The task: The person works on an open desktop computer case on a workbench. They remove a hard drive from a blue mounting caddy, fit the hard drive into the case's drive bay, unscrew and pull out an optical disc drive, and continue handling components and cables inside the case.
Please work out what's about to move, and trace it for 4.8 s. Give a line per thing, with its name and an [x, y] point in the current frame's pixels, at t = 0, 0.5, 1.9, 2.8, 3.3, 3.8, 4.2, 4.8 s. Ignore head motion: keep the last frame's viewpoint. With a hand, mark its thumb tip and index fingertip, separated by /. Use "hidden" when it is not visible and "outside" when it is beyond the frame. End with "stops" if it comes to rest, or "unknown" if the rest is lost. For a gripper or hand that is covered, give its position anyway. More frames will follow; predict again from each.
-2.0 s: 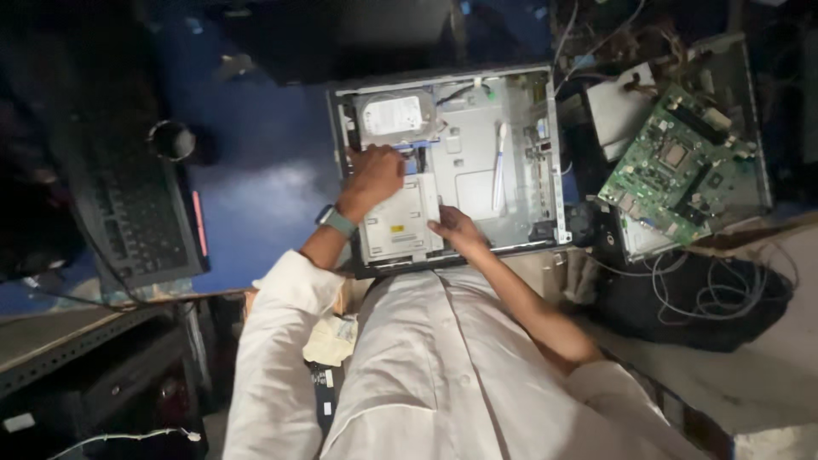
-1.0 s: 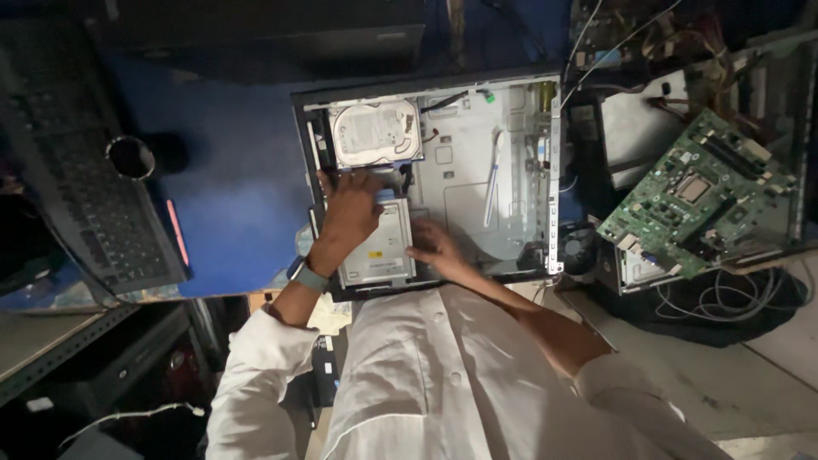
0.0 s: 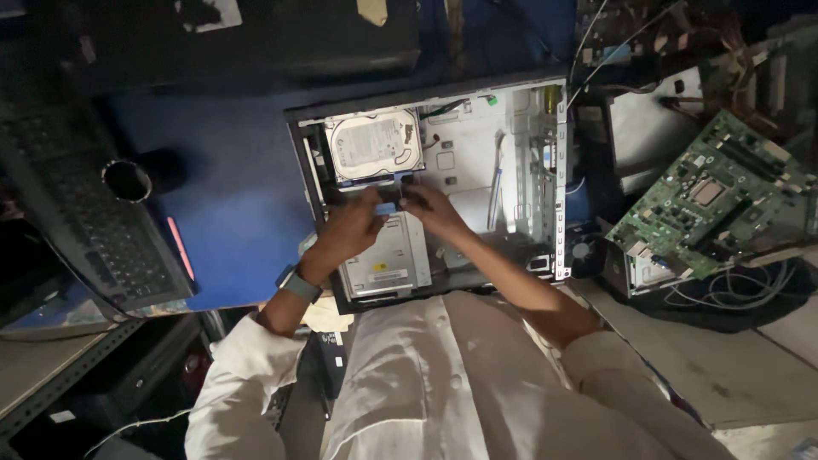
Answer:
silver optical disc drive: [383, 253] [392, 262] [422, 290] [438, 284] [417, 244] [400, 201] [400, 185] [398, 175]
left hand: [384, 219]/[378, 198] [381, 238]/[376, 217] [390, 277]/[364, 254] [406, 269]/[371, 246] [381, 223]/[354, 211] [363, 170]/[335, 156] [375, 175]/[340, 155] [368, 176]/[334, 160]
right hand: [396, 198]/[395, 183] [410, 218]/[409, 201] [445, 251]/[436, 242] [464, 244]/[457, 237] [432, 192]/[423, 190] [397, 140]/[392, 134] [411, 128]/[423, 88] [431, 147]/[441, 129]

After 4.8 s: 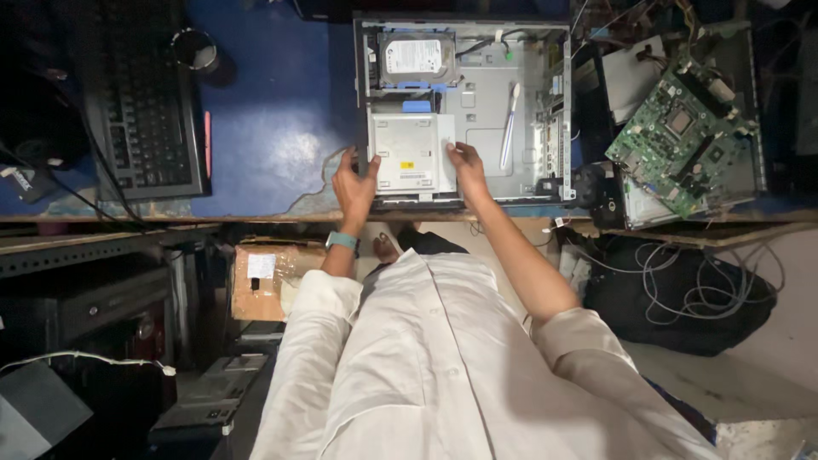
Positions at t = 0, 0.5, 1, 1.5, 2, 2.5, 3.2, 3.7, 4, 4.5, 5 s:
silver optical disc drive: [410, 153] [410, 152] [415, 154] [422, 155] [438, 146] [447, 145] [448, 155] [443, 154] [440, 150] [429, 153] [412, 155]
left hand: [384, 148]/[354, 134] [375, 147]/[342, 136] [397, 176]/[348, 160] [401, 180]/[367, 158] [422, 178]/[388, 142] [360, 90]/[337, 59] [415, 91]/[402, 63] [400, 143]/[398, 121] [435, 153]/[395, 116] [425, 146]/[384, 104] [393, 77]/[373, 16]
right hand: [444, 128]/[450, 125] [418, 95]/[412, 75] [408, 103]/[411, 103] [437, 152]/[471, 128] [437, 136]/[472, 118] [444, 132]/[489, 115] [466, 140]/[490, 133] [461, 139]/[473, 132] [449, 141]/[475, 130] [440, 141]/[468, 126] [417, 154]/[456, 129]

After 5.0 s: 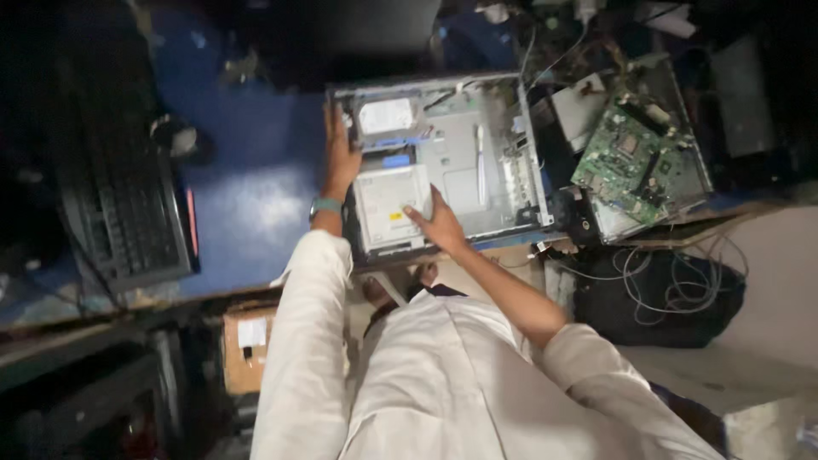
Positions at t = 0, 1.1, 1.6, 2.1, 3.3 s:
left hand: [362, 131]/[337, 80] [314, 43]/[313, 54] [228, 29]/[225, 36] [556, 219]/[558, 196] [526, 286]/[530, 274]
right hand: [397, 200]/[428, 171] [375, 259]/[374, 251] [414, 375]/[410, 358] [431, 102]/[429, 93] [484, 141]/[481, 136]

